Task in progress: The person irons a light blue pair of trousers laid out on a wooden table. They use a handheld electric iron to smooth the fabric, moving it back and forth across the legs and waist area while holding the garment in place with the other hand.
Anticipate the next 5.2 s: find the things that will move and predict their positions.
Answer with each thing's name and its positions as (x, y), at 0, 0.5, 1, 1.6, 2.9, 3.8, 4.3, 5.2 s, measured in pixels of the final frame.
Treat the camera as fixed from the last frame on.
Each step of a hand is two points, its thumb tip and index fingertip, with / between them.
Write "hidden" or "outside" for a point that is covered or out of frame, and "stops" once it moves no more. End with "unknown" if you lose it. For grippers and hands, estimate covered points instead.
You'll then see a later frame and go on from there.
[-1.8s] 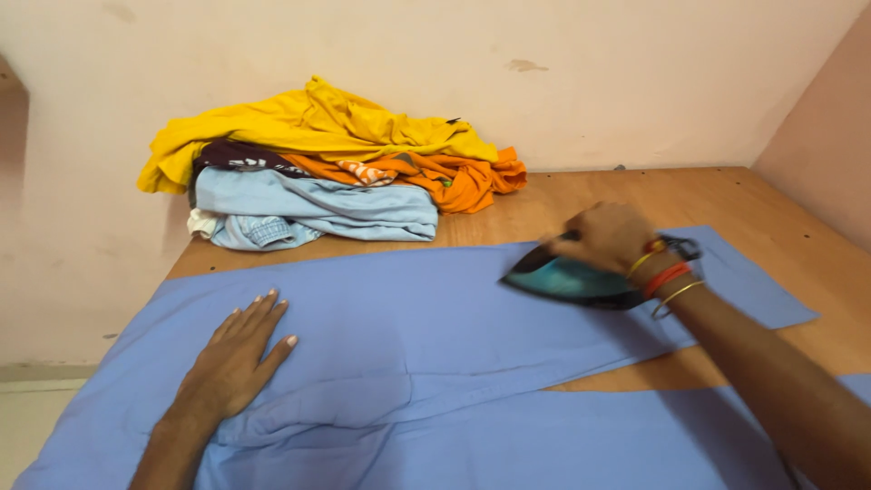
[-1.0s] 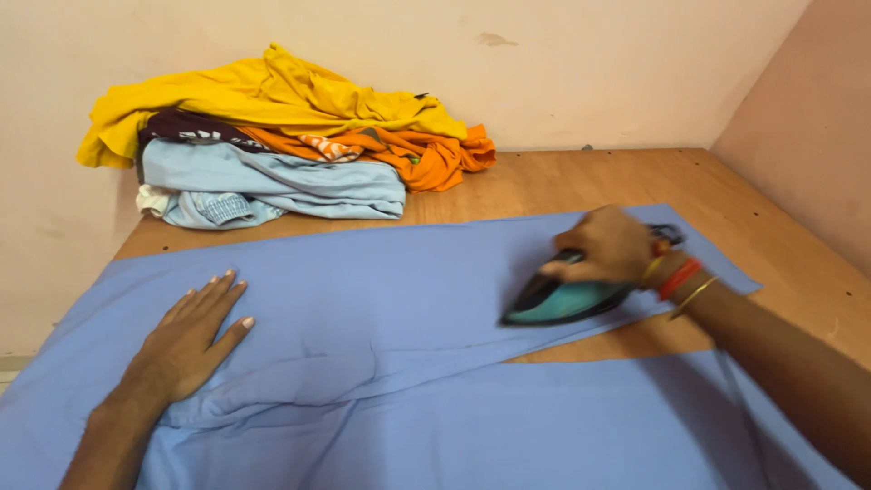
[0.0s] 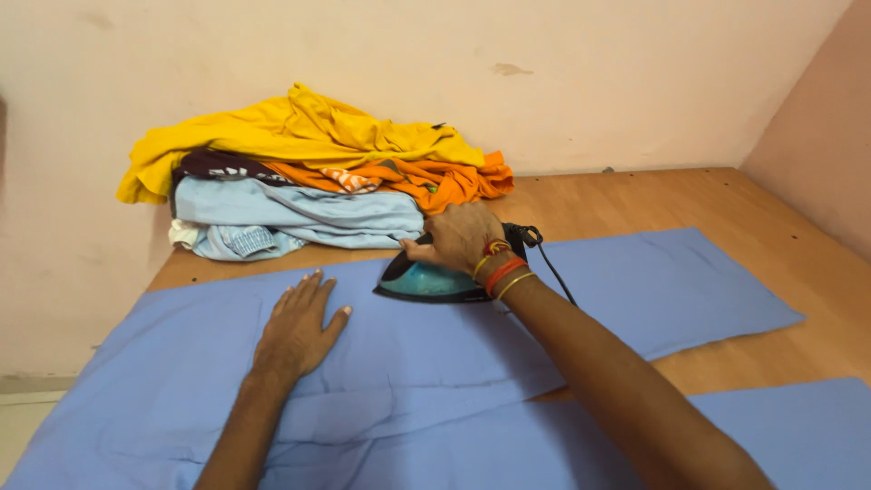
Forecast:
teal and black electric iron: (441, 274) (495, 252) (631, 237) (545, 294) (532, 252) (645, 236) (699, 283) (672, 290)
right hand: (402, 249)/(437, 242) (467, 226)/(501, 220) (607, 201)/(636, 208) (519, 268)/(552, 260) (503, 225)/(536, 221) (624, 207)/(652, 205) (676, 255)/(707, 252) (648, 258)/(684, 253)

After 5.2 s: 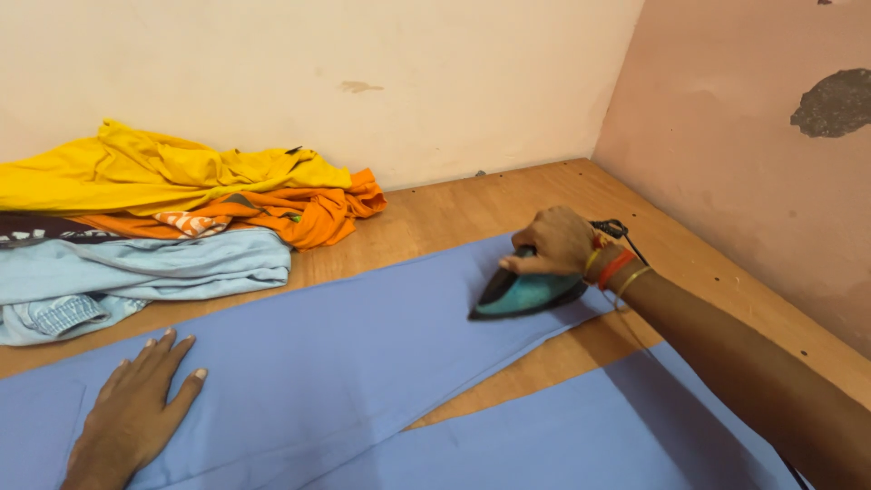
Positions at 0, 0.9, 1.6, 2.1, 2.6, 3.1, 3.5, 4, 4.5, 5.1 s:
teal and black electric iron: (531, 290) (460, 286) (397, 258) (389, 347) (322, 277) (342, 380) (374, 308) (121, 347) (346, 285) (331, 331)
left hand: (198, 378)/(184, 341) (198, 377)/(184, 341) (199, 375)/(181, 337) (190, 372)/(176, 335) (189, 374)/(172, 335) (174, 385)/(169, 351) outside outside outside outside
right hand: (505, 264)/(537, 253) (428, 264)/(460, 252) (362, 237)/(397, 228) (353, 326)/(394, 306) (277, 255)/(327, 247) (297, 354)/(348, 332) (327, 287)/(380, 271) (26, 358)/(112, 306) (301, 282)/(356, 252) (282, 331)/(342, 289)

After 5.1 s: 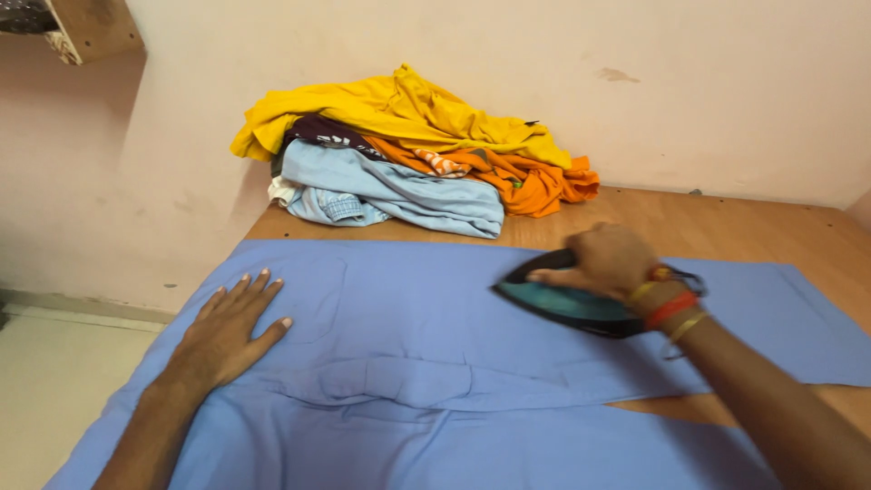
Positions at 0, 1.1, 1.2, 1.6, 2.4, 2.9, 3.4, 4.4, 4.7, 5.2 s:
teal and black electric iron: (572, 298) (425, 323) (426, 295) (428, 259) (656, 358) (543, 378) (774, 368) (848, 372) (758, 362) (547, 272)
left hand: (285, 324)/(276, 281) (284, 322)/(276, 280) (286, 321)/(277, 281) (287, 321)/(278, 281) (313, 307)/(280, 275) (311, 308)/(290, 275) (317, 307)/(299, 273) (312, 306)/(297, 275) (317, 307)/(301, 271) (324, 305)/(304, 270)
right hand: (534, 282)/(588, 264) (390, 328)/(433, 283) (392, 295)/(434, 258) (379, 240)/(431, 222) (627, 352)/(665, 320) (513, 372)/(563, 336) (741, 352)/(786, 336) (811, 351)/(867, 340) (728, 350)/(774, 331) (507, 248)/(558, 235)

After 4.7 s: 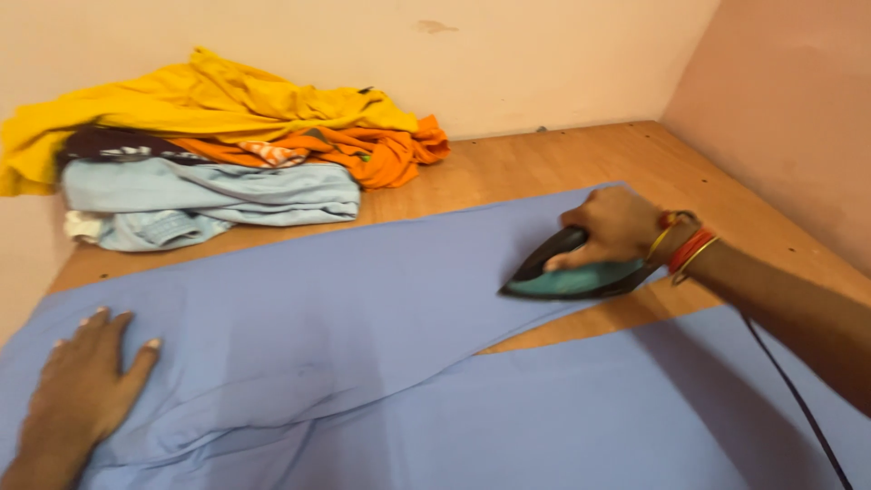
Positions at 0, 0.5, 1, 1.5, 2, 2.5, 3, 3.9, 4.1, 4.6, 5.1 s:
teal and black electric iron: (578, 269) (391, 239) (306, 304) (236, 251) (268, 334) (261, 240) (144, 294) (148, 299) (145, 269) (290, 257) (310, 287)
left hand: (153, 349)/(121, 315) (152, 347)/(116, 314) (147, 344)/(108, 312) (144, 342)/(101, 312) (102, 367)/(66, 329) (93, 375)/(53, 337) (67, 372)/(14, 348) (50, 381)/(12, 349) (47, 380)/(9, 350) (49, 384)/(12, 351) (92, 355)/(77, 327)
right hand: (553, 266)/(587, 238) (343, 226)/(394, 200) (256, 312)/(312, 265) (163, 239)/(224, 208) (225, 358)/(265, 289) (195, 235)/(258, 195) (51, 300)/(131, 250) (58, 299)/(133, 252) (47, 262)/(118, 220) (225, 250)/(288, 213) (259, 287)/(316, 248)

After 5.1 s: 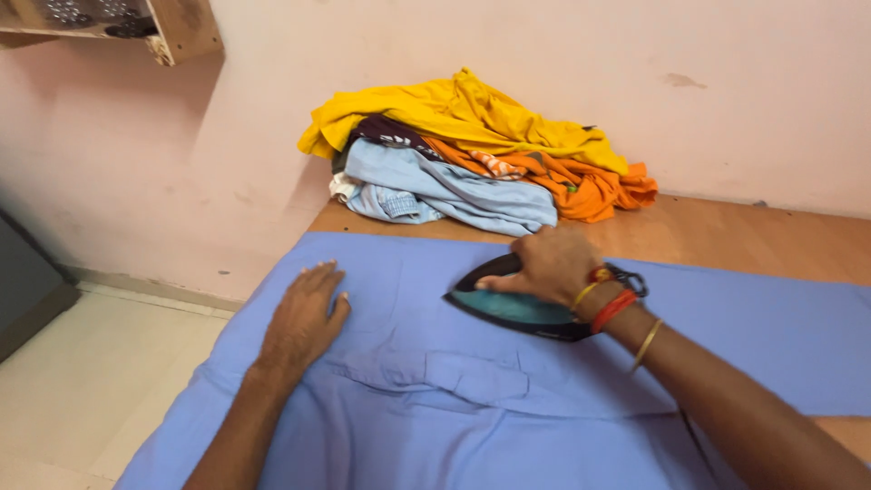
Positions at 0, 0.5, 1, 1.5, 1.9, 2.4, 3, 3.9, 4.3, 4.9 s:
teal and black electric iron: (521, 301) (464, 247) (521, 303) (512, 258) (488, 307) (471, 272) (663, 315) (480, 260) (638, 278) (632, 328)
left hand: (343, 295)/(338, 270) (345, 301)/(340, 274) (349, 303)/(343, 275) (353, 302)/(345, 275) (353, 301)/(343, 275) (349, 302)/(343, 273) (343, 301)/(335, 274) (354, 303)/(346, 273) (356, 306)/(345, 271) (384, 285)/(365, 259)
right hand: (483, 286)/(532, 267) (416, 227)/(463, 208) (479, 290)/(526, 265) (470, 243)/(523, 225) (448, 301)/(493, 271) (430, 261)/(479, 238) (620, 296)/(665, 277) (435, 240)/(482, 220) (599, 255)/(647, 239) (598, 318)/(636, 290)

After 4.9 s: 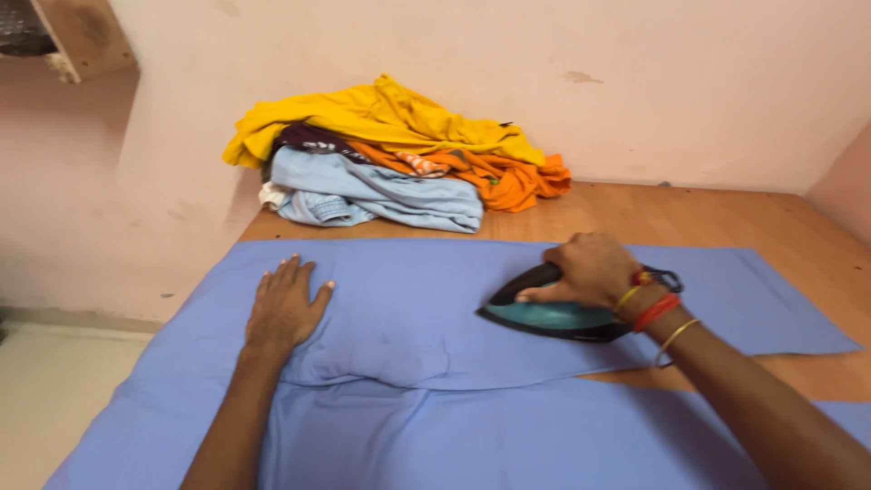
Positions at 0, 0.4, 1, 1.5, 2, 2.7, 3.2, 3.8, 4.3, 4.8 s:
teal and black electric iron: (558, 308) (422, 273) (558, 274) (666, 303) (497, 333) (700, 332) (514, 352) (688, 332) (457, 288) (413, 260)
right hand: (526, 300)/(562, 273) (379, 260)/(430, 239) (517, 255)/(564, 239) (628, 282)/(672, 267) (459, 332)/(505, 299) (667, 320)/(705, 303) (483, 351)/(528, 317) (650, 315)/(690, 298) (421, 288)/(458, 255) (367, 248)/(416, 228)

